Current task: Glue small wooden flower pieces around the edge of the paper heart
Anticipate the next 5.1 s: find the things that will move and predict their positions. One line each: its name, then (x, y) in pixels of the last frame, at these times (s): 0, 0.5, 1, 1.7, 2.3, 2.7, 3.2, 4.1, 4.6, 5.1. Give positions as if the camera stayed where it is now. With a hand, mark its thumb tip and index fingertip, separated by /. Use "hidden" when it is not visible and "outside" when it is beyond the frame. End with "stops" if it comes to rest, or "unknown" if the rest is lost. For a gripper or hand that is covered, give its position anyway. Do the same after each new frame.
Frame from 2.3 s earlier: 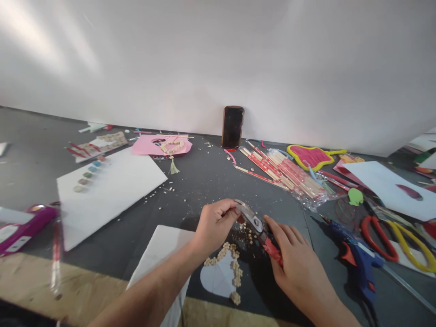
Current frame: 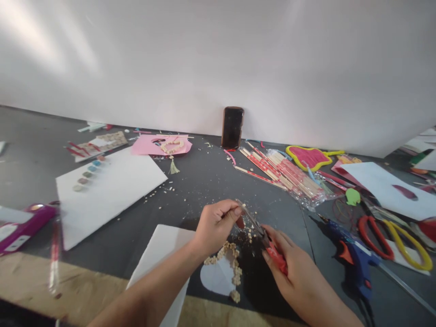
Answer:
red-handled pruning shears: (267, 242) (277, 233) (288, 221) hidden hidden (271, 202) (285, 223) (316, 214) (274, 234) (267, 239)
short wooden stick: (240, 208) (233, 200) (227, 195) (221, 191) (224, 192) (226, 192) (231, 197) (233, 198) (235, 198) (240, 205)
left hand: (240, 207)/(243, 225) (235, 199)/(238, 208) (230, 192)/(232, 200) (224, 188)/(227, 195) (226, 189)/(230, 195) (228, 191)/(233, 197) (232, 196)/(236, 201) (235, 196)/(238, 201) (237, 197)/(239, 201) (243, 205)/(245, 211)
right hand: (269, 249)/(258, 225) (274, 235)/(268, 217) (287, 222)/(293, 205) (271, 201)/(271, 204) (260, 208)/(258, 210) (266, 221)/(261, 223) (283, 232)/(287, 230) (318, 238)/(307, 230) (275, 247)/(267, 233) (272, 253)/(262, 242)

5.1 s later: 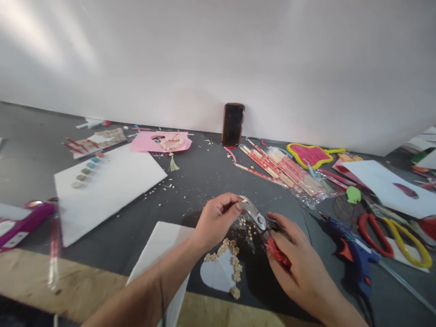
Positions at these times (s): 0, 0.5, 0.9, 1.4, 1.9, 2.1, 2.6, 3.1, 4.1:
red-handled pruning shears: (268, 236) (266, 238) (268, 238) (268, 241) (269, 240) (269, 239) (268, 241) (274, 238) (301, 200)
short wooden stick: (240, 203) (241, 203) (243, 205) (243, 209) (244, 206) (243, 206) (244, 208) (242, 203) (234, 195)
left hand: (244, 203)/(246, 208) (246, 205)/(246, 213) (246, 207)/(248, 215) (245, 209)/(247, 218) (245, 207)/(248, 211) (243, 207)/(246, 215) (243, 209)/(246, 222) (243, 203)/(245, 213) (237, 194)/(238, 198)
right hand: (272, 250)/(262, 240) (273, 250)/(264, 246) (276, 250)/(270, 249) (267, 244)/(267, 219) (278, 247)/(268, 221) (278, 247)/(268, 218) (274, 246)/(265, 218) (278, 245)/(268, 224) (309, 211)/(301, 198)

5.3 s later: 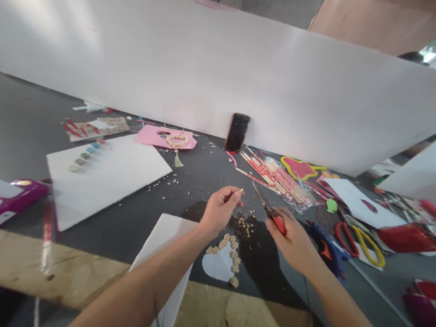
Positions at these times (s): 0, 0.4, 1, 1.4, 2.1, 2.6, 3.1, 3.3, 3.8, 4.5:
red-handled pruning shears: (274, 216) (276, 226) (275, 228) (276, 232) (270, 231) (266, 234) (265, 239) (266, 240) (265, 237) (263, 238)
short wooden stick: (240, 192) (243, 195) (248, 202) (248, 201) (248, 201) (248, 203) (248, 206) stops
left hand: (242, 191)/(244, 195) (245, 196)/(246, 199) (249, 202)/(249, 206) (249, 201)/(248, 209) (248, 201)/(248, 211) (248, 203)/(250, 214) (246, 207)/(251, 218) (248, 207)/(251, 219) (245, 208)/(248, 214) (246, 207)/(248, 213)
right hand: (268, 217)/(263, 214) (272, 225)/(271, 209) (276, 228)/(273, 214) (274, 230)/(269, 215) (273, 232)/(266, 217) (265, 236)/(264, 214) (268, 244)/(264, 222) (273, 245)/(265, 226) (269, 241)/(264, 218) (269, 242)/(262, 221)

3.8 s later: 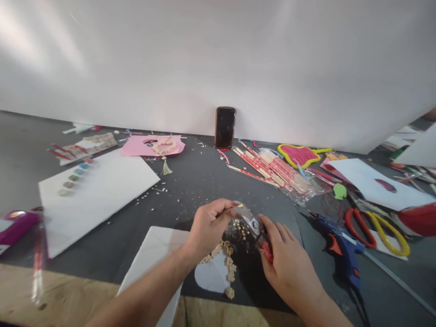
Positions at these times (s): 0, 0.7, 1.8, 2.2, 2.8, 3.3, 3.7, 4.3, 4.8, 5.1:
red-handled pruning shears: (262, 239) (260, 239) (263, 236) (278, 221) (272, 220) (270, 231) stops
short wooden stick: (236, 208) (236, 208) (232, 202) (232, 201) (232, 202) (226, 199) hidden hidden hidden hidden
small wooden flower piece: hidden hidden hidden hidden hidden hidden (224, 207) (237, 204) (248, 201) (250, 201)
left hand: (233, 210)/(238, 217) (235, 209)/(239, 215) (234, 202)/(236, 211) (233, 202)/(235, 208) (235, 204)/(236, 208) (222, 202)/(229, 198) (211, 209)/(223, 200) (222, 204)/(230, 200) (242, 204)/(248, 200) (244, 204)/(249, 200)
right hand: (267, 243)/(258, 217) (267, 244)/(258, 220) (268, 239)/(260, 226) (277, 223)/(275, 217) (267, 226)/(272, 214) (311, 233)/(302, 230) (337, 253)/(355, 257) (337, 250)/(356, 249) (340, 252)/(354, 247) (338, 252)/(352, 247)

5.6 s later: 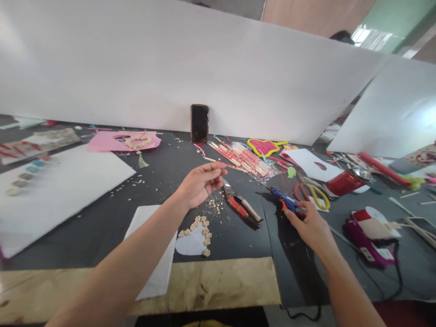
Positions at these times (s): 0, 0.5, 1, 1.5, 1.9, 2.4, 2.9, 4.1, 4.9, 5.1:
small wooden flower piece: (225, 167) (215, 177) (212, 179) (213, 180) (220, 184) (225, 194) (230, 196) (256, 188) (259, 186) (263, 185)
left hand: (222, 173)/(227, 170) (212, 179)/(217, 177) (209, 180)/(216, 178) (211, 181)/(218, 178) (222, 185)/(224, 188) (228, 197)/(226, 200) (229, 195)/(228, 198) (253, 187)/(254, 189) (256, 186)/(258, 190) (261, 185)/(261, 187)
right hand: (286, 210)/(296, 206) (296, 204)/(294, 202) (251, 177)/(253, 176) (248, 170)/(249, 174) (225, 187)/(223, 188) (231, 197)/(225, 197) (240, 205)/(231, 204) unknown

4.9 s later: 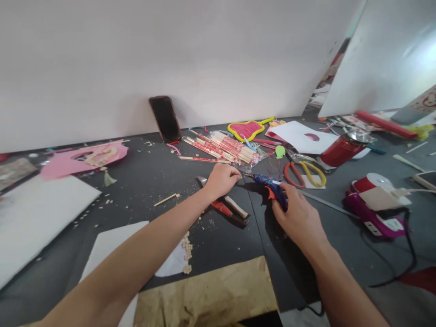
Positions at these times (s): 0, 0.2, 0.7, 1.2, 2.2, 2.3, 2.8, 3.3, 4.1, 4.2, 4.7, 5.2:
blue hot glue gun: (275, 188) (275, 188) (276, 188) (275, 186) (272, 196) (273, 198) (270, 196) stops
small wooden flower piece: (242, 176) (245, 174) (243, 173) (244, 172) (232, 165) (230, 168) (204, 177) (149, 178) (131, 178) (134, 179) (158, 200) (163, 200)
tiny wooden bit: hidden hidden hidden hidden hidden hidden hidden hidden hidden (171, 189) (188, 195) (176, 197)
left hand: (240, 177)/(243, 180) (244, 174)/(245, 176) (243, 174)/(244, 176) (246, 172)/(245, 174) (234, 166)/(232, 168) (230, 169)/(229, 171) (204, 178)/(205, 180) (148, 180)/(152, 183) (129, 178)/(137, 180) (132, 178)/(140, 181) (156, 197)/(162, 200) (161, 198)/(167, 200)
right hand: (276, 199)/(278, 187) (277, 200)/(281, 186) (277, 199)/(281, 186) (277, 201)/(282, 187) (279, 208)/(283, 198) (279, 216)/(286, 203) (288, 229)/(286, 216) unknown

